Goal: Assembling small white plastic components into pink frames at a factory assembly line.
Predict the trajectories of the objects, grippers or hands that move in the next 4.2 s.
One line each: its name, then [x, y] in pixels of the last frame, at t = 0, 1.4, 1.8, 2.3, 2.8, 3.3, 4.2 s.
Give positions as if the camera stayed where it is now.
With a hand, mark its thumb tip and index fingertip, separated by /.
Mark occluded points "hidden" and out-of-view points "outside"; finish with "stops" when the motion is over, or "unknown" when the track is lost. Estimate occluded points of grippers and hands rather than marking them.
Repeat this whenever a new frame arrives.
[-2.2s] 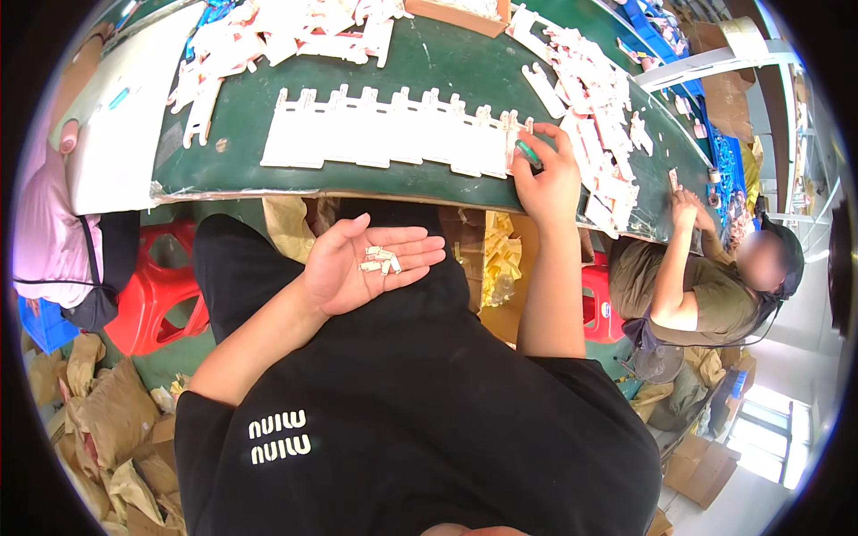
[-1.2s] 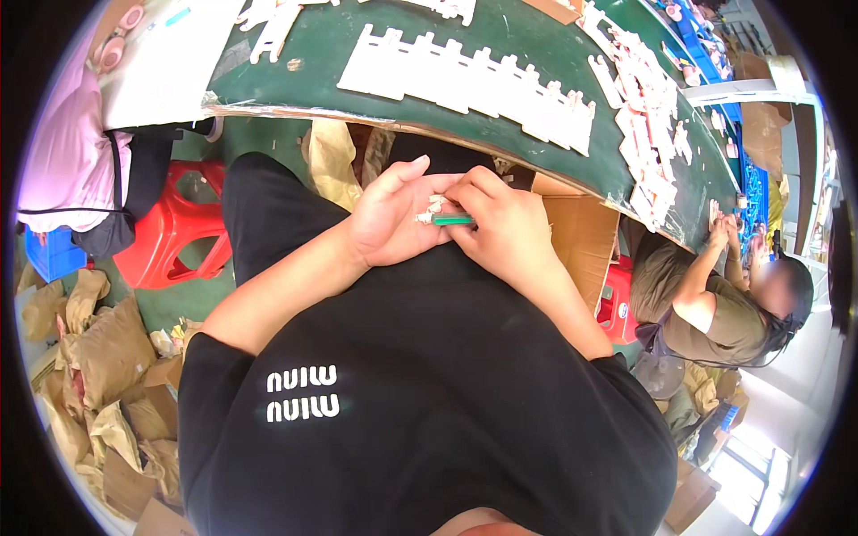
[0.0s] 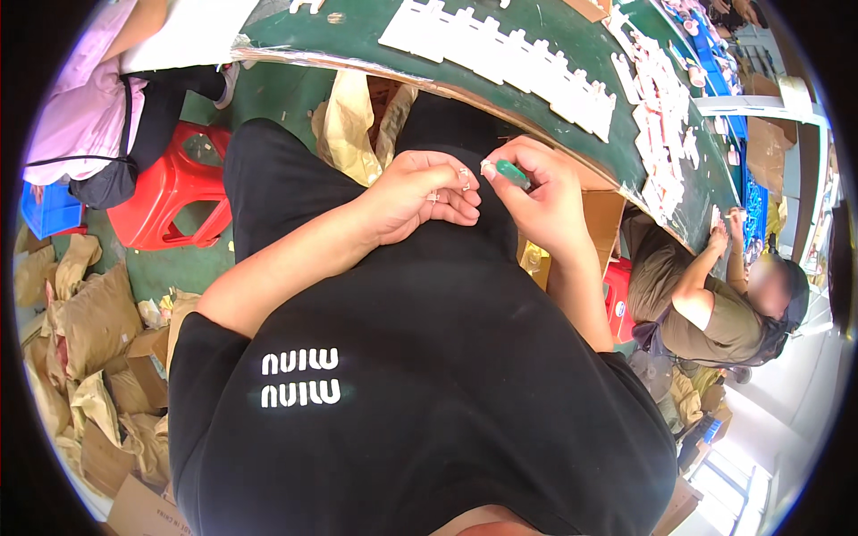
small green-handled screwdriver: [512, 174] [483, 196] [505, 181] [596, 103] [588, 103] [588, 105] [578, 29]
handful of small white plastic components: [434, 196] hidden [434, 200] [423, 180] hidden hidden [434, 165]
small white plastic component: [485, 165] [471, 179] hidden hidden hidden hidden hidden
left hand: [461, 168]/[470, 186] [464, 175]/[469, 200] [461, 170]/[470, 197] [446, 153]/[455, 180] [451, 143]/[457, 170] unknown
right hand: [492, 169]/[491, 167] [481, 202]/[484, 188] [501, 183]/[504, 167] [592, 114]/[594, 96] [588, 116]/[587, 100] [585, 117]/[583, 106] [570, 38]/[577, 26]

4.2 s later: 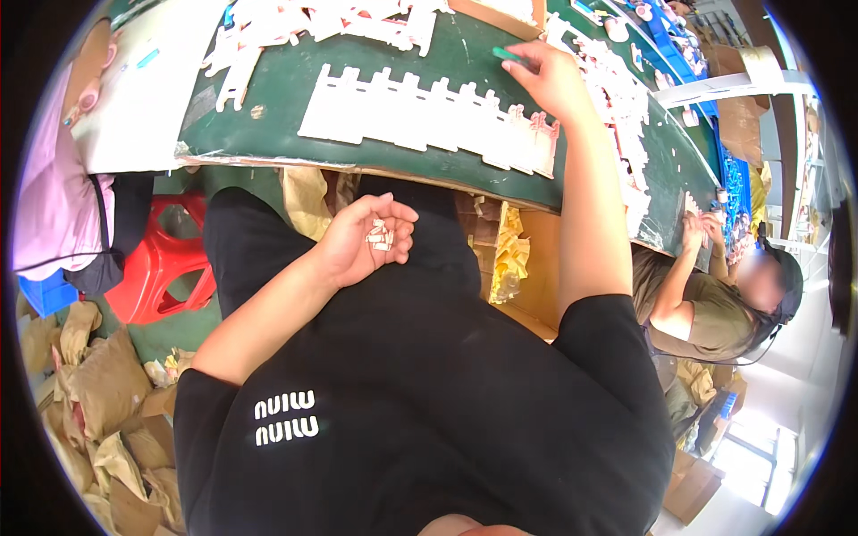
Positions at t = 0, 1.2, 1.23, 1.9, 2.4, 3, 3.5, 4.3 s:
small green-handled screwdriver: [508, 56] [480, 34] stops
handful of small white plastic components: [379, 236] [384, 244] [385, 245] [382, 254] [384, 253] [381, 249] [380, 245] [377, 239]
left hand: [382, 193]/[409, 219] [386, 198]/[421, 211] [385, 199]/[420, 212] [390, 213]/[417, 228] [395, 210]/[426, 229] [391, 207]/[422, 226] [390, 204]/[422, 224] [341, 177]/[413, 196]
right hand: [504, 65]/[511, 49] [409, 219]/[406, 214] [411, 220]/[407, 215] [422, 236]/[421, 232] [515, 121]/[516, 117] [510, 121]/[509, 120] [511, 123]/[510, 123] [400, 247]/[394, 237]

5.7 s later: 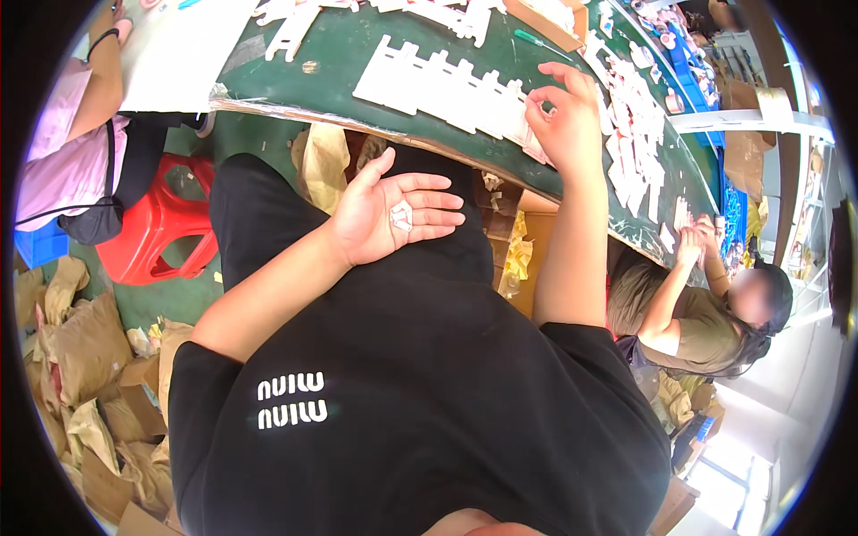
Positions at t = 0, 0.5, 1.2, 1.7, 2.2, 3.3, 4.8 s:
handful of small white plastic components: [401, 216] [397, 213] [401, 211] [402, 210] [400, 215] [392, 214] [377, 193]
small white plastic component: hidden hidden hidden hidden [409, 196] [429, 196] hidden
left hand: [386, 146]/[447, 182] [385, 146]/[440, 184] [381, 142]/[445, 175] [377, 140]/[449, 165] [376, 142]/[445, 173] [394, 178]/[427, 168] [382, 160]/[420, 154]
right hand: [535, 102]/[536, 101] [527, 105]/[526, 103] [525, 108]/[526, 103] [416, 203]/[409, 190] [429, 205]/[425, 197] [440, 203]/[444, 199] [509, 103]/[509, 99]

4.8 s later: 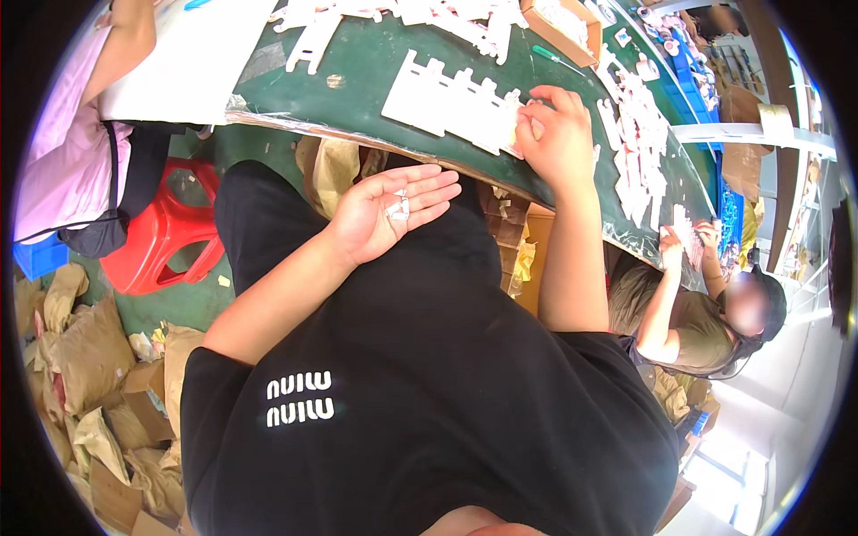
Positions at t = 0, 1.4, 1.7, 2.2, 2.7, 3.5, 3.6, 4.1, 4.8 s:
left hand: [404, 176]/[439, 169] [385, 165]/[438, 184] [394, 160]/[449, 182] stops
right hand: [526, 119]/[526, 115] [414, 214]/[414, 209] [511, 118]/[512, 111] [502, 107]/[504, 103] unknown

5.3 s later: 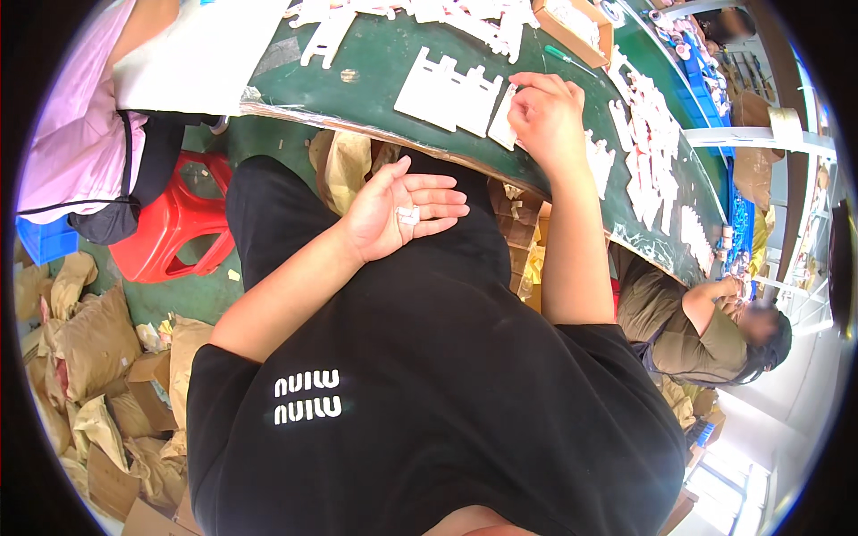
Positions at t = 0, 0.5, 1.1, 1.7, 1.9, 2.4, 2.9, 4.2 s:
right hand: [520, 105]/[520, 105] [520, 108]/[519, 108] [514, 105]/[512, 101] [531, 117]/[528, 108] [527, 119]/[521, 108] [533, 116]/[523, 106] [444, 227]/[435, 213] [442, 231]/[435, 222]

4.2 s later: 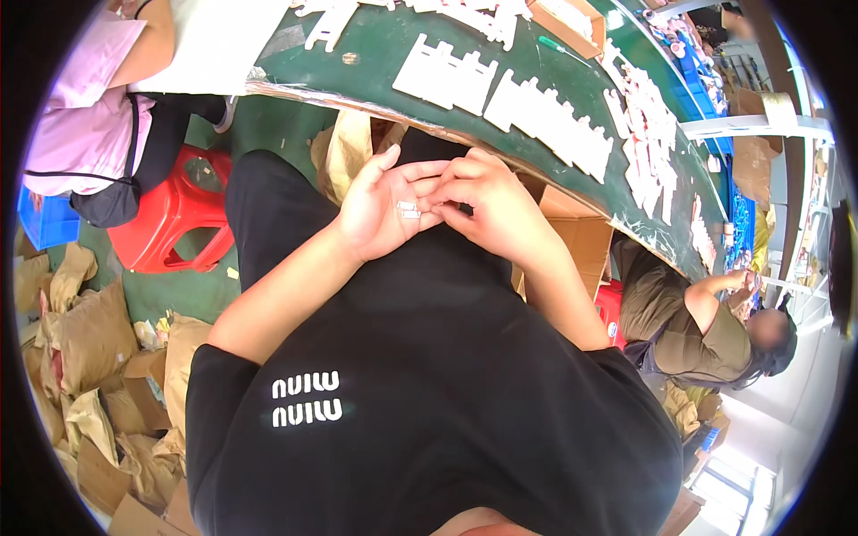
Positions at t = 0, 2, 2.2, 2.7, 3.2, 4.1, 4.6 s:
handful of small white plastic components: [409, 210] [400, 185] [401, 185] [399, 185] [401, 186] [403, 196] [402, 194]
left hand: [391, 142]/[451, 166] [378, 121]/[440, 145] stops
right hand: [441, 209]/[434, 200] [492, 79]/[493, 76] [492, 82]/[492, 78] [491, 83]/[493, 83] [423, 179]/[406, 164] [416, 192]/[414, 183] [433, 126]/[439, 116]

